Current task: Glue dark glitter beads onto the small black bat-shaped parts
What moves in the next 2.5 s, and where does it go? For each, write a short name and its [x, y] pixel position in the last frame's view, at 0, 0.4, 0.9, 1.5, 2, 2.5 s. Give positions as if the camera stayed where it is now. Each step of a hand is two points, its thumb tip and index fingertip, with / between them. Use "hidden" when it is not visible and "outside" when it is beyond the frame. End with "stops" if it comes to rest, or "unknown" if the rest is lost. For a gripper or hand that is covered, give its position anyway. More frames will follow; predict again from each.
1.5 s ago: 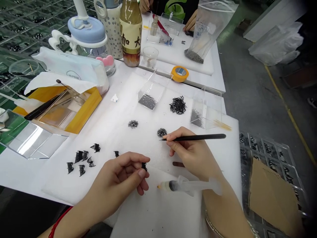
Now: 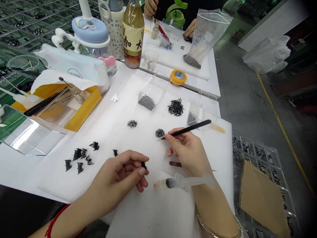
black tweezers: [185, 130] [184, 129] [185, 130] [174, 138] [175, 140] [177, 138]
left hand: [148, 165]/[150, 162] [147, 166]/[149, 163] [149, 164]/[147, 162] [147, 165]/[136, 167] [147, 165]/[139, 165] [146, 165]/[141, 166]
right hand: [164, 131]/[167, 135] [164, 132]/[167, 135] [164, 132]/[167, 135] [152, 145]/[157, 146] [150, 148]/[155, 148] [151, 149]/[156, 148]

